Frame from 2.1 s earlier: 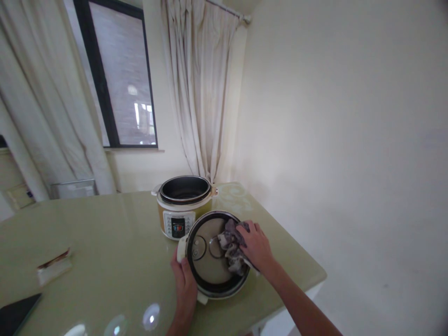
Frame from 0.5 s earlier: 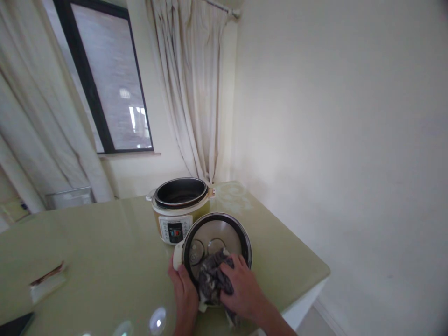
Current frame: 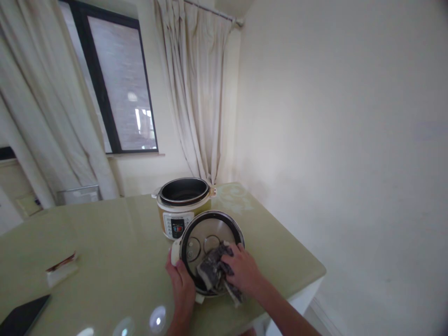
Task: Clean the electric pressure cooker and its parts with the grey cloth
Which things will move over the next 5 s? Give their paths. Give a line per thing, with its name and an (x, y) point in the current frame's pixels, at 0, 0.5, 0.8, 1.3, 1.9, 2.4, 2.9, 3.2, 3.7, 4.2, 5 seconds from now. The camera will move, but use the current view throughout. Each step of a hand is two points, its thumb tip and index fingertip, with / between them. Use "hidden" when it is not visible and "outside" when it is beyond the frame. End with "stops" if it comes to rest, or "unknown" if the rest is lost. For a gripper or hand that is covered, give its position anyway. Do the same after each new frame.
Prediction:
grey patterned cloth: (216, 268) (204, 250) (207, 262) (204, 248) (206, 268) (206, 271) (205, 250) (215, 237) (223, 273) (192, 250) (216, 267)
right hand: (226, 275)/(222, 263) (203, 240)/(202, 230) (216, 267)/(215, 257) (203, 232)/(205, 225) (210, 274)/(211, 263) (215, 273)/(214, 266) (198, 235)/(199, 228) (212, 218)/(210, 216) (228, 277)/(228, 269) (193, 253)/(191, 243) (221, 273)/(218, 264)

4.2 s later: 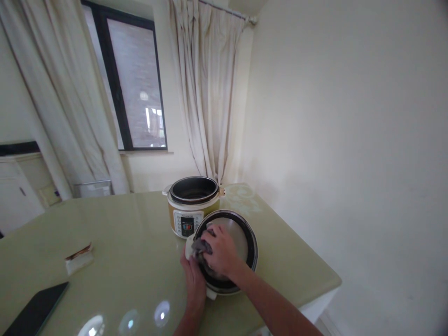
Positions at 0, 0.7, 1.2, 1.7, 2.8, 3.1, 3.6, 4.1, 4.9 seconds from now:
grey patterned cloth: (202, 249) (226, 268) (222, 257) (231, 240) (230, 240) (238, 256) (232, 235) (243, 252) (237, 248)
left hand: (190, 256)/(185, 246) (192, 254)/(185, 245) (207, 264)/(198, 245) (234, 243)/(241, 227) (227, 250)/(230, 236) (244, 271)/(244, 254) (230, 232)/(231, 221) (248, 264)/(249, 247) (237, 255)/(237, 239)
right hand: (202, 253)/(201, 242) (230, 275)/(227, 265) (231, 246)/(241, 222) unknown

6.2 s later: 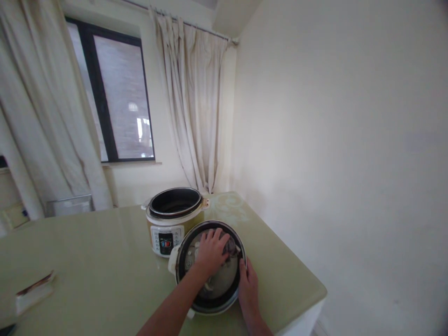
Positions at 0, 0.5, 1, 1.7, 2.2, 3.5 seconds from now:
grey patterned cloth: (223, 252) (224, 279) (214, 251) (226, 253) (219, 274) (224, 256)
left hand: (224, 252)/(227, 237) (226, 292)/(227, 270) (214, 248)/(217, 236) (226, 253)/(232, 241) (224, 292)/(228, 274) (226, 262)/(231, 246)

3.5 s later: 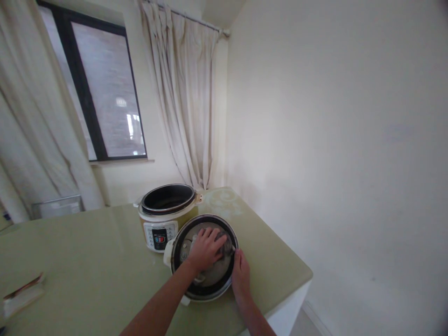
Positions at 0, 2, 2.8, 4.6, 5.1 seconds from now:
round pressure cooker lid: (204, 258) hidden (223, 212) stops
grey patterned cloth: (218, 247) (149, 296) (154, 296) hidden (256, 243)
dark inner cooking pot: (168, 198) (168, 198) (168, 198) (189, 274) (195, 298)
left hand: (220, 252)/(225, 237) (142, 278)/(142, 265) (151, 291)/(154, 269) (198, 282)/(182, 297) (207, 316)/(196, 326)

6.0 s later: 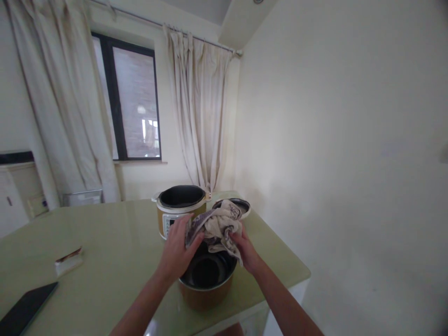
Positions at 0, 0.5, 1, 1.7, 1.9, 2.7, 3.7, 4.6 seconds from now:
grey patterned cloth: (217, 229) (209, 236) (208, 197) (206, 211) (206, 214) (208, 222) (217, 195) (229, 193)
left hand: (196, 238)/(197, 228) (194, 192)/(197, 196) (184, 130)/(179, 139) (186, 156)/(189, 155) (194, 153)/(197, 150) (209, 154)/(205, 149) (224, 151)/(223, 156) (229, 173)/(227, 176)
right hand: (230, 231)/(228, 218) (234, 205)/(231, 205) (233, 137)/(228, 144) (229, 155)/(227, 155) (221, 168)/(215, 158) (209, 155)/(206, 165) (246, 129)/(250, 123) (261, 181)/(262, 174)

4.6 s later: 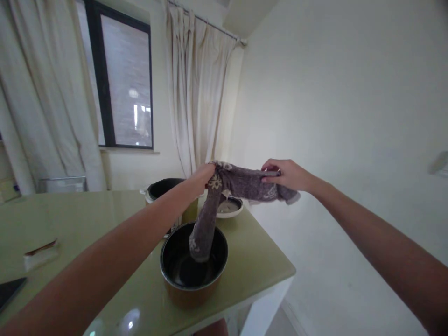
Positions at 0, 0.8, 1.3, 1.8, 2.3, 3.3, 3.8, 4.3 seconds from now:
grey patterned cloth: (224, 189) (222, 231) (206, 252) (189, 255) (206, 247) (203, 247) (219, 251) (193, 253)
dark inner cooking pot: (194, 264) (194, 264) (191, 263) (194, 271) (196, 267) (204, 270) (202, 271) (203, 264)
left hand: (225, 168)/(222, 171) (211, 235)/(211, 221) (204, 292)/(195, 298) (195, 306)/(180, 305) (204, 287)/(192, 287) (203, 301)/(186, 299) (209, 300)/(191, 297) (209, 291)/(196, 288)
right hand: (258, 179)/(260, 172) (241, 219)/(245, 212) (212, 249)/(216, 234) (185, 243)/(187, 230) (224, 250)/(224, 244) (205, 234)/(207, 233) (224, 248)/(223, 230) (183, 243)/(172, 237)

